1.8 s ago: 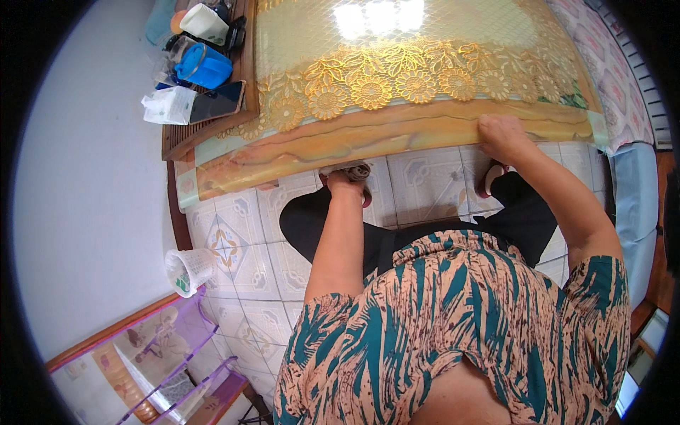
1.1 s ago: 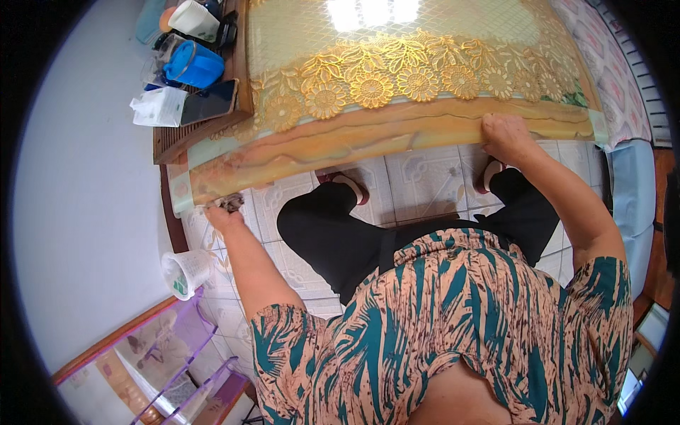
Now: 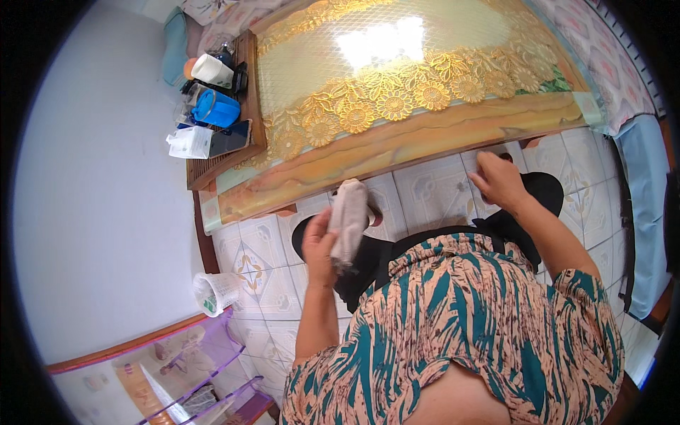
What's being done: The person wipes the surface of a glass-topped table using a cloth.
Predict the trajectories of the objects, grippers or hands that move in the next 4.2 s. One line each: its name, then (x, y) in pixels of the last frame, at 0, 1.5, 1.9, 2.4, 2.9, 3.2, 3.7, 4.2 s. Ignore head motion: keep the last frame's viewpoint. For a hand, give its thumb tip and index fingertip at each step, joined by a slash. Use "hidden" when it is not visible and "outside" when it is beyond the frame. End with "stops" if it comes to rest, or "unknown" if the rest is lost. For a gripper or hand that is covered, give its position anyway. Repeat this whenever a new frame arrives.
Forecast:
grey-beige cleaning cloth: (348, 221) (405, 131) (243, 179) (406, 114) (413, 113) (417, 108) (557, 93) (418, 113)
left hand: (333, 230)/(329, 208) (401, 160)/(404, 131) (263, 185)/(248, 176) (425, 126)/(406, 105) (328, 147)/(310, 137) (329, 150)/(310, 139) (324, 151)/(306, 140) (387, 112)/(372, 93)
right hand: (475, 175)/(485, 168) (532, 202)/(537, 202) (527, 203)/(534, 204) (505, 197)/(512, 194) (388, 151)/(396, 115) (407, 143)/(406, 112) (544, 115)/(546, 94) (423, 144)/(414, 125)

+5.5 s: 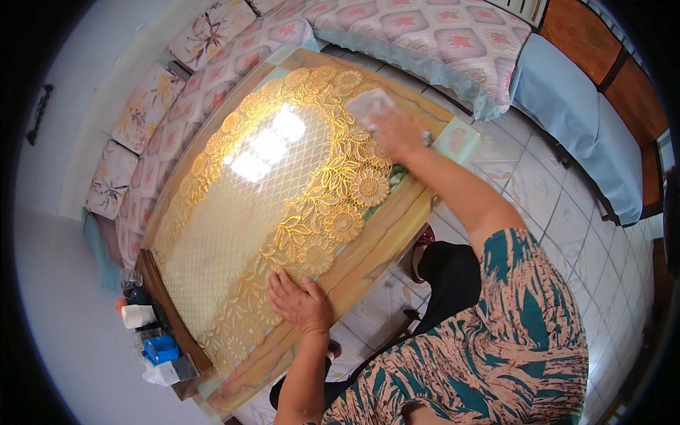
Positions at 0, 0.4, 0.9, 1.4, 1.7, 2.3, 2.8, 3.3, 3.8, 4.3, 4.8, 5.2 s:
grey-beige cleaning cloth: (374, 112) (451, 115) (413, 185) (353, 256) (333, 266) (294, 308) (398, 150) (242, 325) (370, 149) (241, 314) (383, 174) (267, 306)
left hand: (306, 279)/(279, 270) (306, 275)/(280, 267) (303, 267)/(277, 255) (265, 341)/(246, 340) (265, 337)/(245, 337) (240, 338)/(230, 345) (243, 342)/(231, 350) (245, 346)/(233, 353) (246, 345)/(234, 353) (247, 346)/(235, 353) (245, 342)/(233, 349) (246, 340)/(233, 346)
right hand: (378, 130)/(371, 118) (443, 144)/(444, 122) (430, 210)/(417, 189) (376, 277)/(357, 266) (364, 276)/(343, 271) (322, 310)/(301, 308) (393, 173)/(390, 153) (262, 330)/(248, 327) (370, 175)/(366, 156) (263, 321)/(245, 316) (383, 203)/(384, 178) (285, 329)/(272, 299)

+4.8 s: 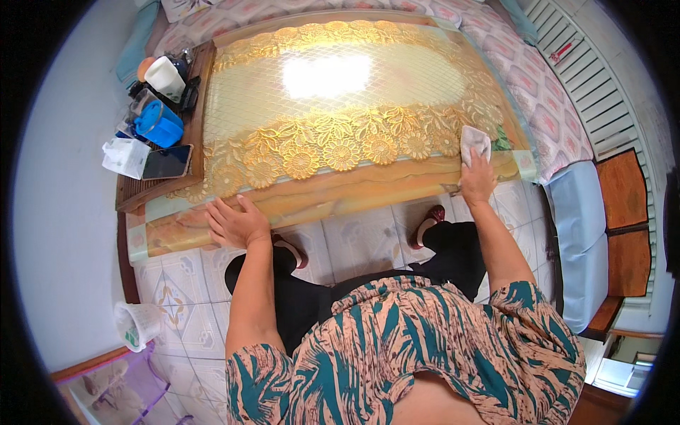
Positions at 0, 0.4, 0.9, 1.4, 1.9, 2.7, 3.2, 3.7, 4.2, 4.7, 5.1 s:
grey-beige cleaning cloth: (475, 147) (319, 168) (306, 173) (309, 171) (254, 183) (301, 143) (232, 182) (253, 193) (148, 224) (161, 270) (236, 251)
left hand: (242, 195)/(220, 196) (241, 197)/(217, 195) (336, 193)/(303, 169) (350, 200)/(317, 167) (264, 215)/(259, 188) (307, 168)/(305, 149) (253, 206)/(243, 185) (258, 223)/(258, 202) (162, 243)/(155, 227) (145, 264)/(148, 260) (220, 232)/(231, 227)
right hand: (460, 166)/(471, 150) (318, 202)/(327, 166) (405, 202)/(415, 186) (410, 209)/(414, 189) (409, 205)/(413, 188) (406, 212)/(407, 190) (407, 211)/(410, 193) (410, 207)/(412, 186) (419, 213)/(419, 189) stops

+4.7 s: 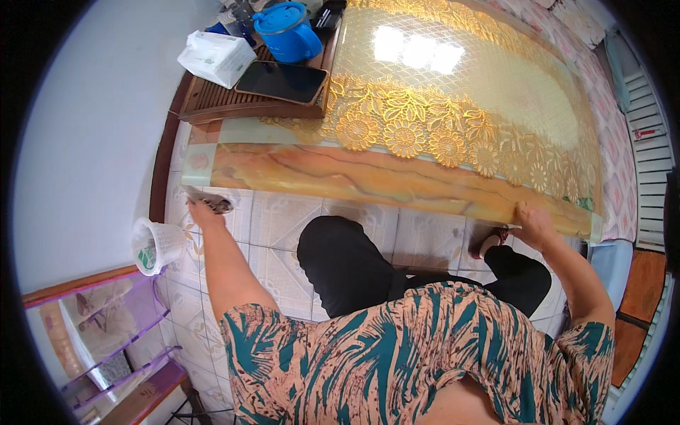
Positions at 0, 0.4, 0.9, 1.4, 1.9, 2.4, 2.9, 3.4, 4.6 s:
grey-beige cleaning cloth: (210, 200) (308, 199) (270, 191) (374, 200) (342, 204) (401, 206) (464, 213) (465, 213) (453, 159)
left hand: (193, 190)/(195, 185) (297, 175)/(308, 172) (259, 177)/(265, 170) (362, 182)/(369, 175) (339, 185)/(329, 170) (398, 196)/(395, 183) (460, 200)/(465, 194) (464, 195)/(470, 196) (441, 190)/(458, 173)
right hand: (512, 232)/(520, 211) (511, 229)/(519, 210) (507, 221)/(512, 206) (503, 214)/(505, 204) (502, 204)/(500, 200) (485, 247)/(493, 245) (476, 256)/(477, 258) (473, 259)/(475, 260) (469, 262)/(472, 260)

